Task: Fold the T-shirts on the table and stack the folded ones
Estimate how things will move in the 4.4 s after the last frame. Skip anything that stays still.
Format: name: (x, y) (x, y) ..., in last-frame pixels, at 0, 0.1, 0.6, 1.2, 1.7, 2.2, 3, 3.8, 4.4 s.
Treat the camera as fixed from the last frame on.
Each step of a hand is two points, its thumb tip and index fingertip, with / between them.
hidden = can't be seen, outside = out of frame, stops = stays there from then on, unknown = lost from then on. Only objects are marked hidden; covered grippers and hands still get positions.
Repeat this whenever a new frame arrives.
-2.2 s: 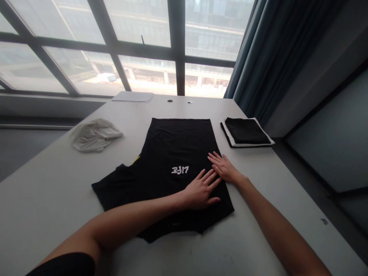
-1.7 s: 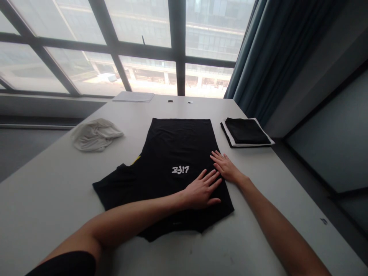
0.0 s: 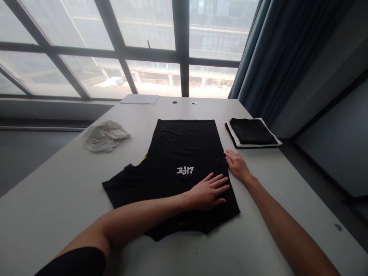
left hand: (226, 202)/(231, 187) (226, 202)/(231, 187) (225, 203)/(229, 188) (131, 172)/(131, 163) (115, 183)/(107, 188) (139, 191)/(141, 184) (141, 206)/(147, 205) (145, 167)/(144, 168) (148, 165)/(145, 167)
right hand: (226, 157)/(222, 152) (226, 157)/(222, 152) (226, 158)/(222, 153) (223, 156)/(219, 151) (155, 171)/(149, 174) (143, 163)/(139, 170) (151, 169)/(153, 157) (154, 197)/(153, 195) (159, 197)/(159, 198)

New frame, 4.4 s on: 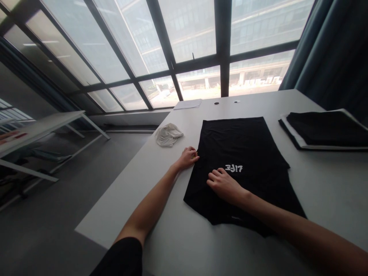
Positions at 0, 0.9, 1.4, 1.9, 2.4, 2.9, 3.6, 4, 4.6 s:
left hand: (199, 157)/(197, 159) (197, 155)/(199, 154) (208, 199)/(214, 180) (211, 170)/(213, 159) (214, 169)/(211, 156) (210, 166)/(205, 154) (218, 174)/(217, 159) (218, 174)/(217, 160) (210, 166)/(207, 155)
right hand: (212, 185)/(211, 187) (214, 176)/(214, 177) (206, 167)/(201, 158) (236, 150)/(230, 141) (281, 160)/(275, 150) (267, 167)/(266, 154) (265, 170)/(264, 156) (266, 169)/(265, 156) (267, 168)/(268, 155)

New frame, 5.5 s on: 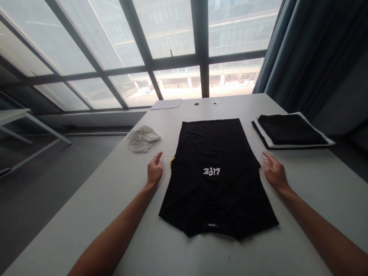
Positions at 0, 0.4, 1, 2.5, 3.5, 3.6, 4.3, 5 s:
black T-shirt with white LIFE lettering and yellow print: (213, 170) (213, 170) (212, 170) (211, 159) (215, 171) stops
left hand: (161, 161)/(163, 152) (175, 163)/(180, 162) (175, 163)/(179, 161) (246, 164)/(244, 153) (260, 190)/(257, 170) (259, 189)/(257, 170) (261, 216)/(265, 188) (253, 188)/(252, 168)
right hand: (266, 159)/(262, 152) (267, 159)/(261, 153) (255, 160)/(255, 162) (258, 160)/(255, 161) (258, 159)/(257, 160) (261, 158)/(258, 159) (256, 161)/(252, 156) (258, 159)/(252, 154)

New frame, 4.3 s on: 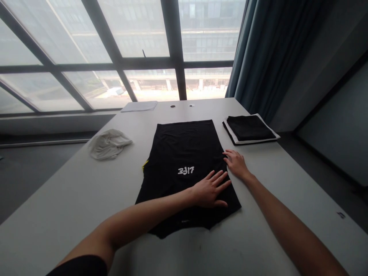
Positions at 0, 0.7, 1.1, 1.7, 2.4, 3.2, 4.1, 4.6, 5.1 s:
left hand: (227, 205)/(231, 180) (222, 182)/(221, 165) (200, 167)/(201, 151) (163, 178)/(160, 164) (161, 178)/(158, 165) (161, 179)/(158, 165) (158, 177)/(158, 164) (161, 179)/(160, 165) (161, 179)/(160, 165)
right hand: (225, 158)/(222, 154) (226, 156)/(222, 152) (216, 167)/(215, 156) (212, 169)/(213, 156) (220, 161)/(222, 152) stops

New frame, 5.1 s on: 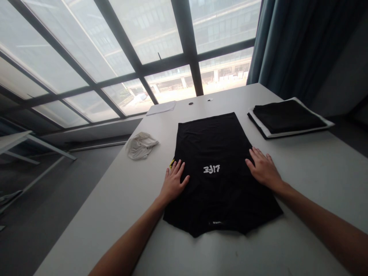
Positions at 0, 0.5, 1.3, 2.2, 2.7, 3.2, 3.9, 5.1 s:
left hand: (188, 176)/(185, 162) (188, 176)/(185, 162) (188, 176)/(185, 162) (197, 184)/(192, 165) unknown
right hand: (248, 159)/(250, 150) (248, 159)/(250, 150) (248, 159)/(249, 150) (244, 162)/(244, 148) (235, 172)/(236, 156) stops

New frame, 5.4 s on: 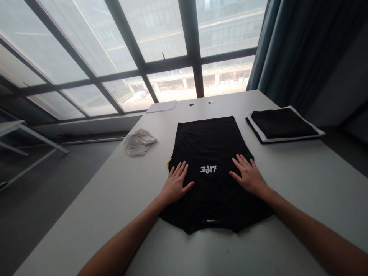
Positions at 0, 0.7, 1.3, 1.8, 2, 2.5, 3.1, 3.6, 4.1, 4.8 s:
black T-shirt with white LIFE lettering and yellow print: (209, 168) (209, 168) (210, 168) (210, 168) (210, 162) (209, 153) (208, 153) (208, 149) (208, 145) (207, 145)
right hand: (231, 171)/(233, 159) (233, 170)/(232, 159) (261, 223)/(254, 217) (261, 206)/(257, 208) (256, 182)/(253, 182) (240, 156)/(240, 158) (244, 161)/(247, 164) (246, 147)/(245, 147) (239, 140)/(239, 139) (250, 147)/(248, 146)

